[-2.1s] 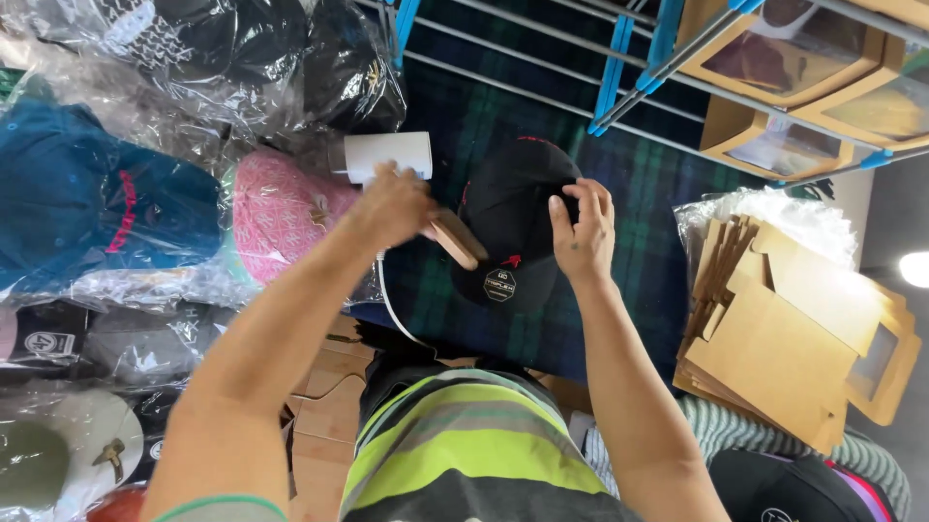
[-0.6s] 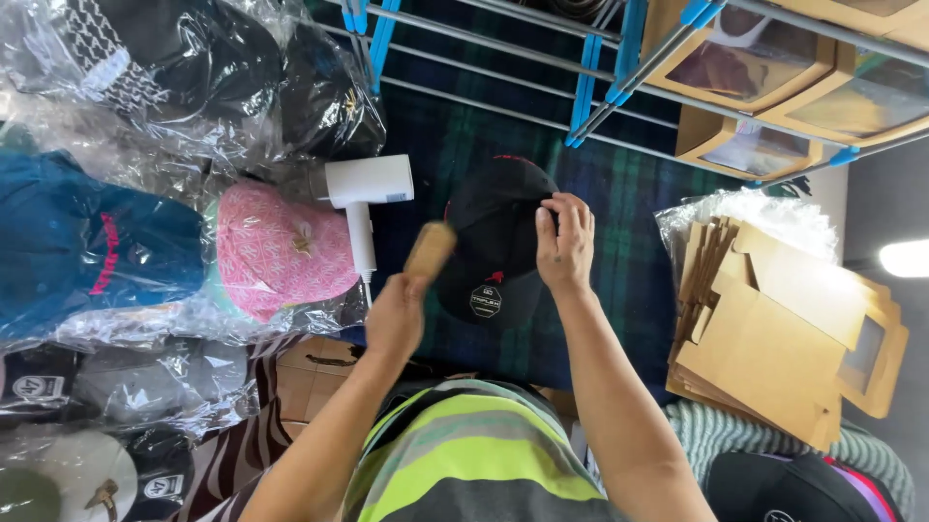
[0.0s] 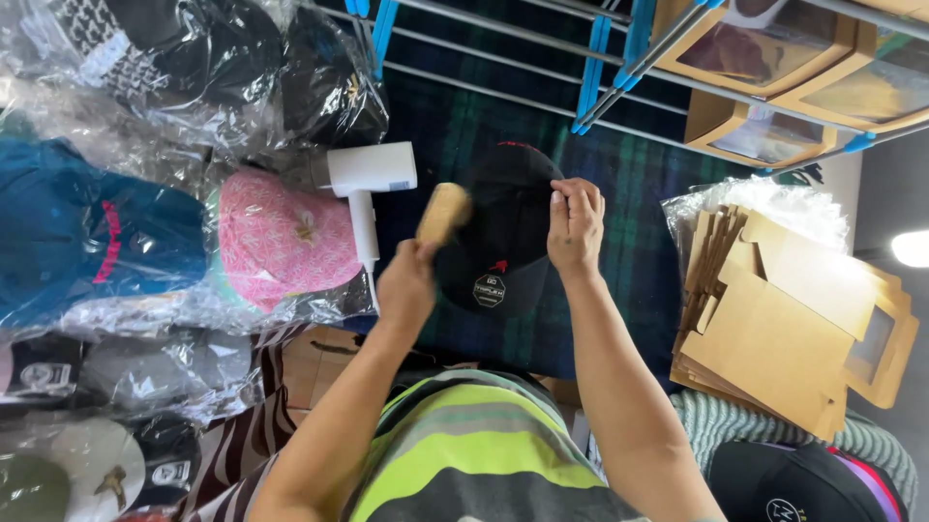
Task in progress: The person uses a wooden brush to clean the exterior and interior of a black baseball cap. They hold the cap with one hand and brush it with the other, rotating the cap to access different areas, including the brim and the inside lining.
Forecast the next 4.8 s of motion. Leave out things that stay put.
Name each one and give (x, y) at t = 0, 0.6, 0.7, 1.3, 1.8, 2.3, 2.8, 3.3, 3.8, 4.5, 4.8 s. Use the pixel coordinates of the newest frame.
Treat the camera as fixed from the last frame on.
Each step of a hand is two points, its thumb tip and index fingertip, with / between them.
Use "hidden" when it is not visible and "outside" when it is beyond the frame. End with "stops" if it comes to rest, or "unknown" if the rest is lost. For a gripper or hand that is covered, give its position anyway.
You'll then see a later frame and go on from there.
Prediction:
wooden brush: (437, 225) (465, 281) (441, 280) (427, 279) (513, 306) (468, 297) (470, 297) (544, 292) (613, 262) (570, 253) (531, 209)
left hand: (436, 251)/(423, 259) (439, 280)/(423, 273) (429, 288)/(414, 282) (431, 294)/(430, 302) (410, 267)/(442, 273) (387, 274)/(444, 282) (396, 275)/(441, 285) (442, 280)/(443, 273) (443, 280)/(446, 273) (441, 280)/(441, 273) (442, 283)/(447, 279)
right hand: (555, 194)/(550, 190) (555, 193)/(551, 186) (554, 195)/(550, 187) (451, 331)/(457, 297) (530, 335)/(541, 327) (488, 323)/(496, 312) (501, 319)/(505, 319) (565, 316)/(573, 310) (618, 290)/(626, 279) (579, 279)/(562, 284) (553, 236)/(560, 244)

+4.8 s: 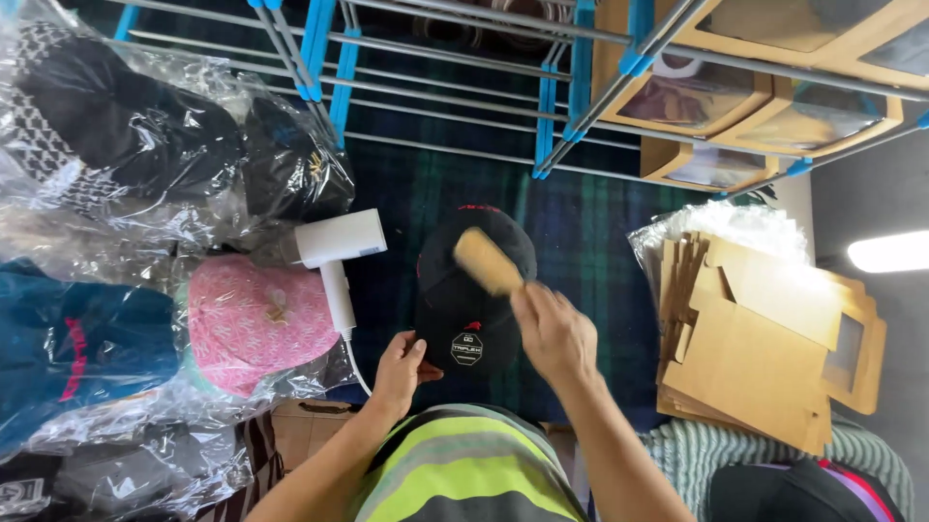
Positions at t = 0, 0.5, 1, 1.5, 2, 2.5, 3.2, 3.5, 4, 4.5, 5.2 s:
black baseball cap with red logo: (472, 293) (474, 291) (475, 280) (475, 284) (466, 273) (474, 284) (472, 292) (468, 299) (468, 282) (469, 288) (474, 290)
wooden brush: (495, 270) (554, 288) (542, 242) (535, 242) (499, 256) (439, 184) (486, 206) (470, 239) (414, 249) (402, 283) (404, 271)
left hand: (420, 342)/(426, 336) (415, 335)/(413, 326) (416, 269)/(418, 251) (413, 267)/(418, 253) (514, 280)/(491, 242) (432, 205)/(440, 169) (462, 206)/(464, 196) (446, 257)/(439, 226) (402, 273)/(399, 256) (403, 302)/(392, 281) (396, 283)/(390, 270)
right hand: (518, 296)/(527, 300) (560, 310)/(548, 316) (560, 267)/(558, 281) (548, 266)/(548, 273) (492, 315)/(494, 298) (521, 296)/(526, 283) (518, 284)/(526, 271) (508, 271)/(518, 256) (512, 270)/(523, 246) (513, 272)/(524, 245) (529, 275)/(544, 249)

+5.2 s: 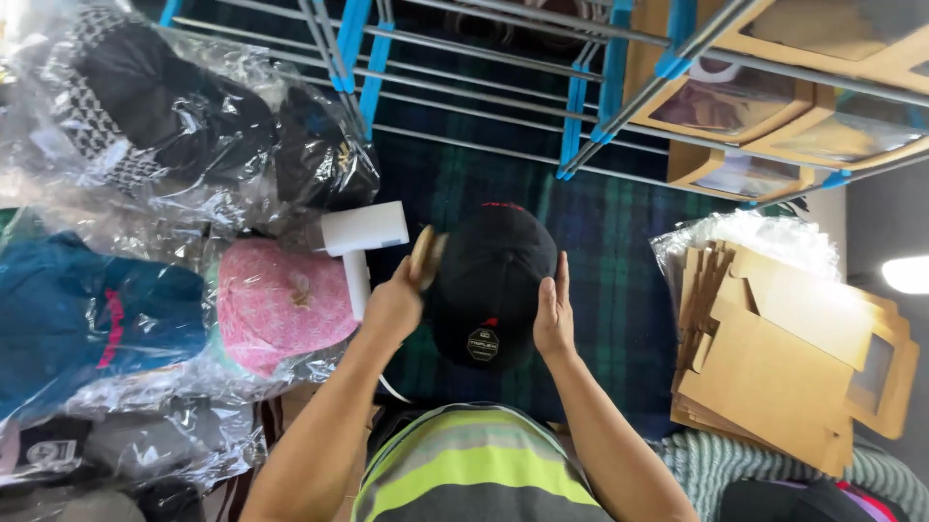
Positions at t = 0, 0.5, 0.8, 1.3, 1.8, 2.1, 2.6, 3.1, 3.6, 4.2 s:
wooden brush: (424, 261) (425, 282) (455, 257) (442, 269) (503, 257) (517, 173) (435, 225) (505, 223) (560, 249) (554, 302)
left hand: (415, 273)/(410, 259) (420, 299)/(414, 280) (445, 281)/(435, 253) (451, 292)/(430, 288) (455, 329)/(428, 298) (449, 331)/(431, 306) stops
right hand: (549, 272)/(565, 247) (547, 278)/(557, 257) (548, 278)/(558, 259) (463, 346)/(471, 305) (536, 268)/(529, 249) (540, 205)/(555, 199) (453, 232)/(462, 222) (541, 231)/(532, 220) (573, 245)/(566, 239) (568, 316)/(562, 309)

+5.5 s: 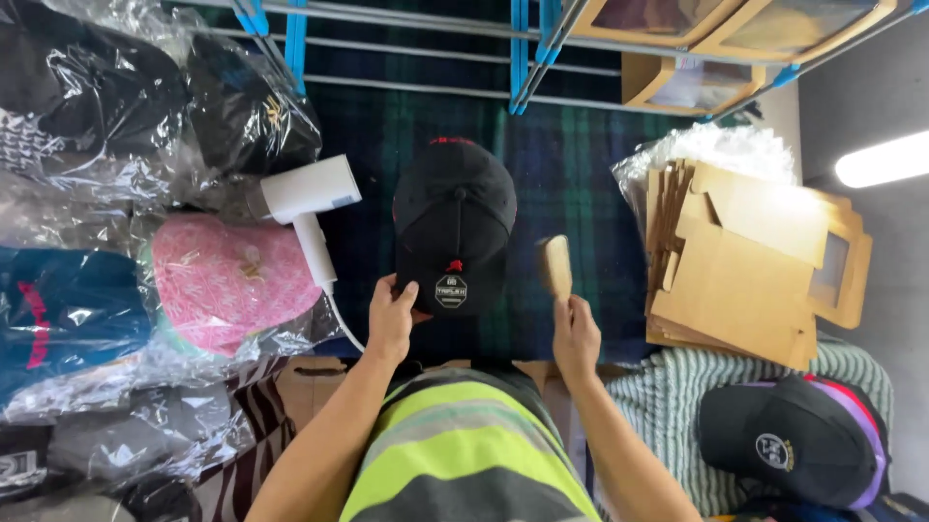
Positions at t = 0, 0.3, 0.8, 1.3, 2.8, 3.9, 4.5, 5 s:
black baseball cap with red logo: (453, 225) (457, 227) (457, 224) (463, 227) (461, 233) (456, 133) stops
wooden brush: (557, 276) (537, 274) (486, 311) (448, 293) (581, 261) stops
left hand: (411, 285)/(406, 278) (409, 286)/(409, 279) (391, 285)/(409, 289) (355, 295)/(398, 291) (404, 284)/(405, 281) (408, 97)/(397, 115) (412, 165)/(405, 150) (408, 157)/(400, 138)
right hand: (552, 305)/(557, 303) (548, 303)/(556, 300) (494, 341)/(500, 329) (454, 312)/(463, 302) (556, 276)/(566, 267) (504, 102)/(513, 110) (498, 172)/(505, 154) (508, 165)/(519, 146)

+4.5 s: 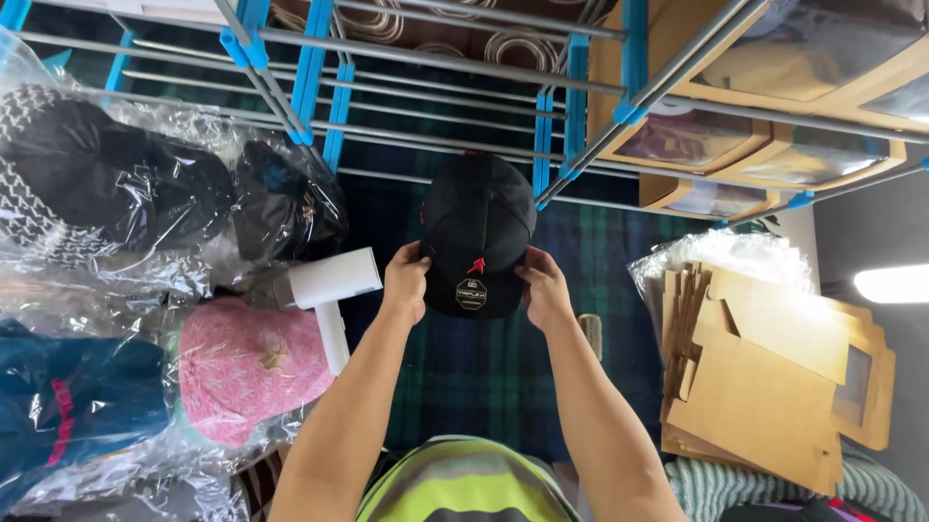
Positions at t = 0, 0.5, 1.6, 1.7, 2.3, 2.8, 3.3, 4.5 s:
black baseball cap with red logo: (476, 233) (483, 241) (449, 376) (458, 387) (456, 391) (445, 366) (445, 378) (465, 395)
white cardboard cap insert: hidden hidden (440, 376) (452, 391) (457, 378) (528, 332) (510, 276) (494, 291)
left hand: (432, 259)/(426, 242) (430, 260)/(423, 238) (405, 389)/(405, 369) (410, 396)/(412, 376) (409, 401)/(409, 387) (402, 384)/(399, 370) (395, 396)/(393, 385) (420, 388)/(412, 366)
right hand: (515, 269)/(523, 251) (527, 275)/(538, 258) (458, 366)/(455, 342) (449, 362)/(453, 329) (447, 368)/(455, 353) (550, 293)/(562, 284) (541, 227)/(556, 208) (586, 391)/(603, 377)

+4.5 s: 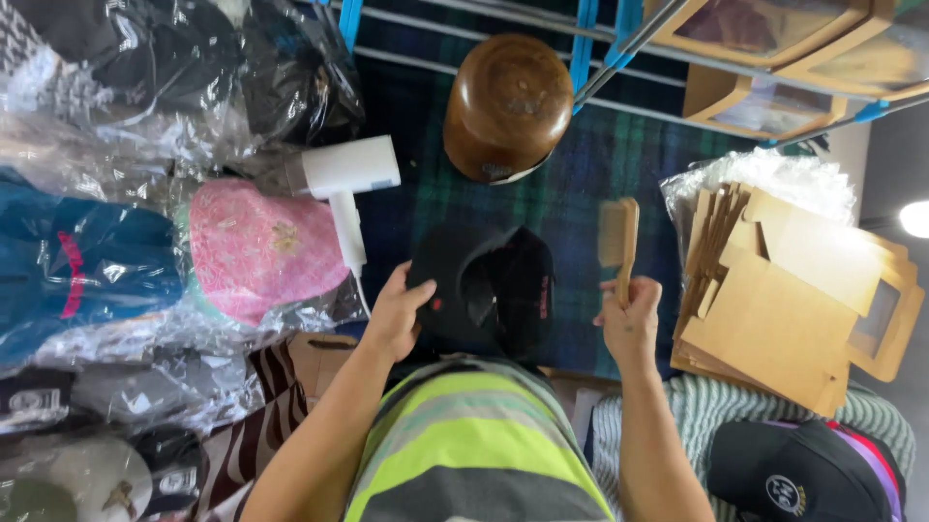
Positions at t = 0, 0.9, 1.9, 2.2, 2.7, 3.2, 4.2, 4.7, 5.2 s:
black baseball cap with red logo: (479, 287) (481, 277) (489, 284) (489, 282) (488, 281) (497, 279) (495, 267) stops
wooden brush: (621, 249) (505, 216) (480, 251) (480, 251) (521, 221) (461, 265) (502, 222) (454, 311) (495, 227)
left hand: (434, 276)/(425, 256) (448, 293)/(443, 261) (448, 297)/(438, 270) (443, 298)/(433, 271) (450, 298)/(442, 270) (449, 299)/(441, 271) (428, 248)/(438, 240) (425, 251)/(432, 238) (425, 251)/(432, 234)
right hand: (605, 289)/(623, 276) (514, 257)/(512, 233) (499, 286)/(493, 272) (499, 286)/(493, 268) (515, 265)/(512, 245) (490, 280)/(487, 278) (505, 275)/(493, 256) (489, 304)/(489, 295) (496, 278)/(496, 270)

